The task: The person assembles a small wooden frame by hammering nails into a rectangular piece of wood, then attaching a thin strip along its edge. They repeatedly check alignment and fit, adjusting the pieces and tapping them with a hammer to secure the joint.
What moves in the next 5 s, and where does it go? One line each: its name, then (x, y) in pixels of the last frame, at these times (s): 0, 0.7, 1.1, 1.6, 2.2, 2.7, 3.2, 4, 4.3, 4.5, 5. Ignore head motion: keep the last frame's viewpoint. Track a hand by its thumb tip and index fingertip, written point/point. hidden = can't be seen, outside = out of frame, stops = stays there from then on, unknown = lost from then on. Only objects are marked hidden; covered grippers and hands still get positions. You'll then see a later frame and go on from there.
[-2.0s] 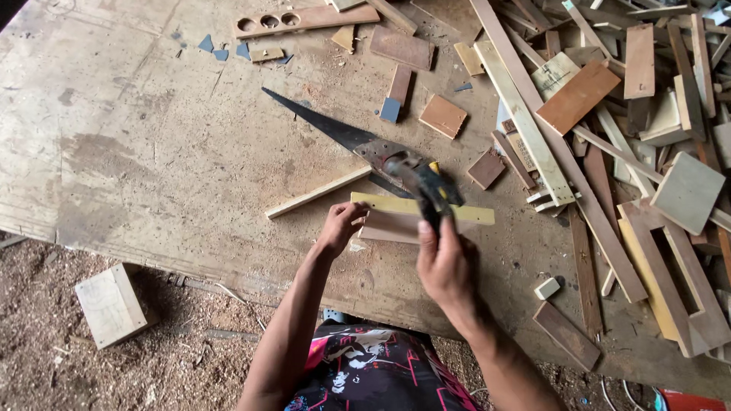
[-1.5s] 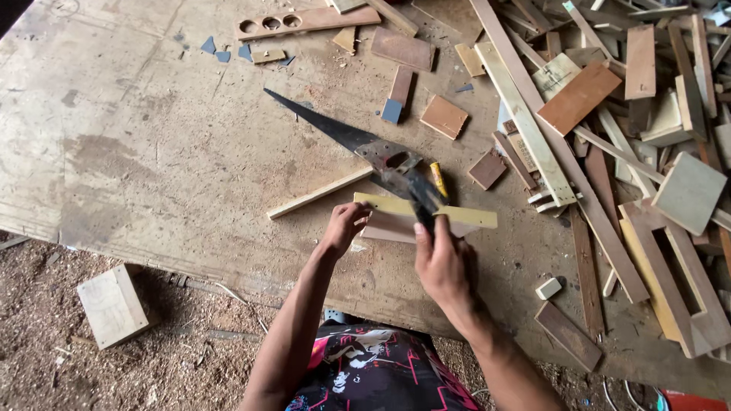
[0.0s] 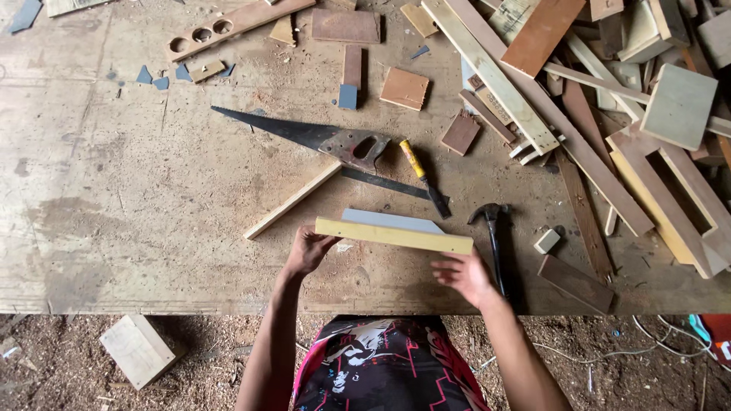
white-faced wooden panel with nailed strip: (393, 228) (387, 221) (378, 217) (369, 202) (362, 197) (351, 201) (341, 205) (324, 211) (347, 199) (357, 193) (370, 200)
left hand: (337, 236)/(342, 231) (322, 233)/(329, 231) (340, 227)/(349, 223) (336, 213)/(343, 205) (345, 216)/(353, 212) (354, 214)/(362, 214) (357, 214)/(365, 217) (325, 212)/(331, 207) (327, 210)/(327, 203) (313, 214)/(299, 203) (294, 204)/(285, 184)
right hand: (467, 242)/(448, 250) (413, 267)/(417, 248) (398, 268)/(401, 257) (396, 254)/(394, 249) (409, 267)/(391, 256) (382, 281)/(395, 235) (383, 262)/(392, 239) (393, 265)/(402, 222) (394, 223)/(392, 220) (399, 217)/(397, 216) (414, 210)/(410, 207)

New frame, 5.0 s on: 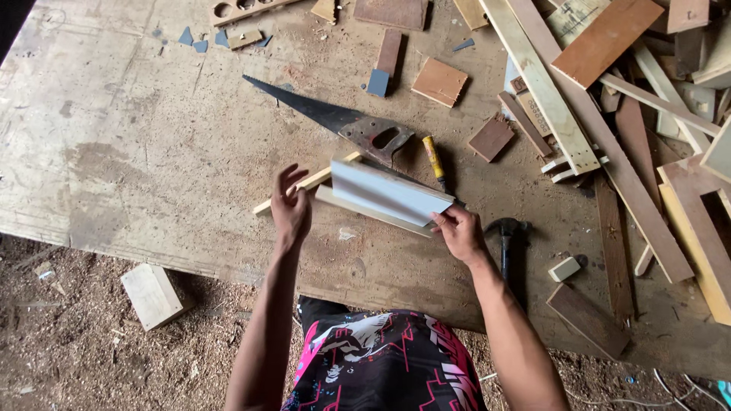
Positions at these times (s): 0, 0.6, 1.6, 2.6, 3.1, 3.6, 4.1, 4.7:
white-faced wooden panel with nailed strip: (386, 198) (381, 214) (378, 212) (376, 234) (367, 217) (358, 193) (370, 227) (355, 218)
thin pale wooden strip: (310, 182) (310, 182) (373, 185) (365, 167) (331, 173) (335, 124) (365, 144) (525, 146)
left hand: (304, 190)/(298, 168) (318, 208)/(329, 199) (323, 193)/(330, 175) (331, 221)/(325, 194) (312, 218)/(304, 218) (366, 200)/(341, 184) (363, 220)/(360, 188) (324, 203)/(327, 207)
right hand: (432, 217)/(428, 212) (431, 228)/(427, 215) (429, 222)/(424, 209) (422, 213)/(421, 222) (416, 213)/(416, 210) (363, 248)/(363, 232) (386, 175)/(393, 151) (546, 136)/(555, 133)

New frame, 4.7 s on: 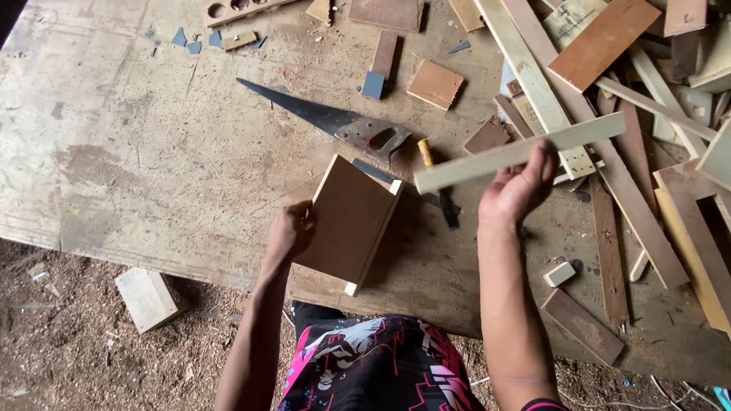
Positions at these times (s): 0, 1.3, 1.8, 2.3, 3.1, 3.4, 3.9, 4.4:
white-faced wooden panel with nailed strip: (348, 221) (340, 221) (339, 223) (326, 225) (333, 223) (348, 221) (374, 225) (368, 225)
thin pale wooden strip: (520, 152) (392, 205) (388, 207) (384, 211) (388, 211) (389, 211) (402, 212) (384, 212)
left hand: (317, 207)/(320, 211) (324, 225)/(320, 215) (327, 224)/(324, 211) (314, 242)/(307, 229) (327, 226)/(289, 190) (337, 222)/(342, 195) (335, 223)/(338, 198) (324, 228)/(333, 195)
right hand: (540, 141)/(549, 137) (356, 217)/(354, 197) (352, 220)/(348, 200) (351, 224)/(346, 202) (354, 222)/(350, 199) (365, 205)/(344, 190) (415, 229)/(413, 203) (414, 229)/(413, 202)

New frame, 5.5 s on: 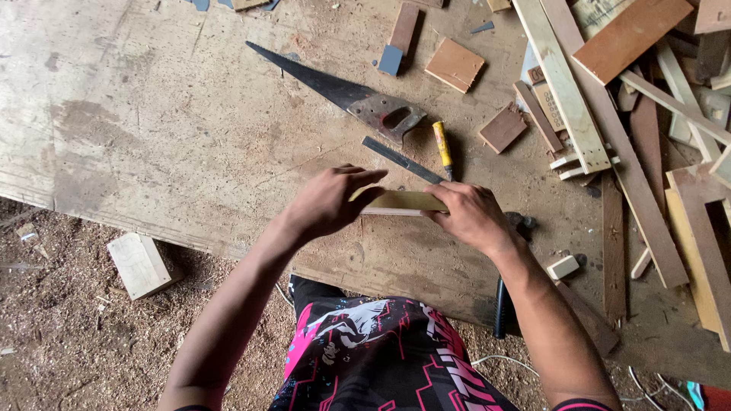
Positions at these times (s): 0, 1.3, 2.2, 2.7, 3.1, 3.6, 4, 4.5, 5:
white-faced wooden panel with nailed strip: (391, 212) (419, 218) (416, 218) (417, 217) (418, 216) (419, 215) (416, 216) stops
metal try square: (403, 161) (403, 161) (404, 165) (411, 175) (478, 131) (502, 207) (491, 206) stops
yellow-handled chisel: (448, 166) (448, 166) (448, 166) (454, 161) (466, 173) stops
left hand: (382, 193)/(383, 173) (406, 206)/(401, 202) (401, 207)/(396, 202) stops
right hand: (424, 215)/(426, 191) (472, 229)/(470, 212) (432, 189)/(437, 181) (451, 196)/(454, 190) (480, 167)/(478, 174) (466, 216)/(467, 221) (458, 217)/(459, 222) (456, 217)/(457, 225) (457, 215)/(459, 228)

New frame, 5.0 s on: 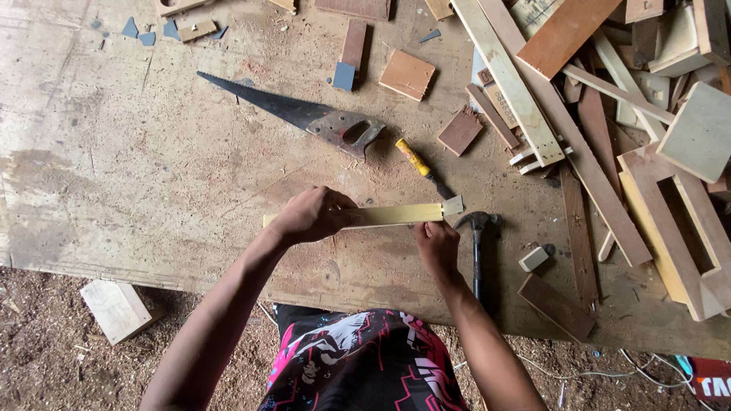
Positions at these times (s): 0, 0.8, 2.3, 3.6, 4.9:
white-faced wooden panel with nailed strip: (375, 226) hidden hidden (368, 241) hidden
thin pale wooden strip: (353, 217) (355, 220) (361, 224) (365, 229) (358, 225)
metal try square: (452, 207) (453, 209) (462, 203) (516, 197) (516, 197)
left hand: (358, 220)/(357, 214) (357, 223)/(361, 218) (362, 230)/(361, 182) (359, 233)/(355, 187) (362, 236)/(364, 218)
right hand: (423, 222)/(426, 234) (424, 221)/(426, 229) (432, 220)/(434, 220) (610, 304)/(611, 302) (388, 212)/(399, 223)

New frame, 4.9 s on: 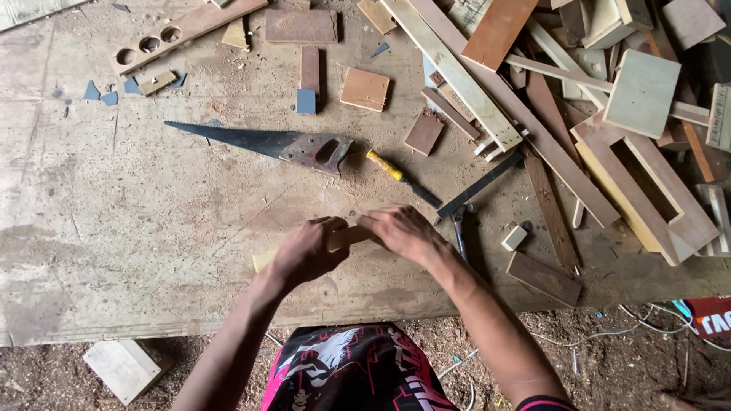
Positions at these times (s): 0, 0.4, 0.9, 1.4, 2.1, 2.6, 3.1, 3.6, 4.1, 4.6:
white-faced wooden panel with nailed strip: hidden hidden hidden (418, 233) (437, 237) (575, 230) (553, 218) (540, 217) stops
thin pale wooden strip: (337, 240) (350, 239) (392, 242) (381, 248) (394, 253) (548, 237) (528, 229) (510, 234) (513, 232) (507, 231)
left hand: (342, 249)/(341, 231) (343, 235)/(338, 237) (389, 242)/(386, 241) (383, 247)/(384, 245) (394, 251)/(398, 241) (553, 234)/(545, 239) (531, 226)/(526, 226) (508, 238)/(508, 230) (512, 233)/(508, 230) (504, 236)/(500, 230)
right hand: (363, 221)/(377, 230) (382, 218)/(372, 215) (434, 231)/(422, 232) (576, 259)/(576, 262) (557, 283)/(559, 284) (568, 280)/(568, 282) (539, 249)/(539, 251) (527, 251)/(530, 251) (544, 266)/(541, 271) (550, 237)/(549, 236)

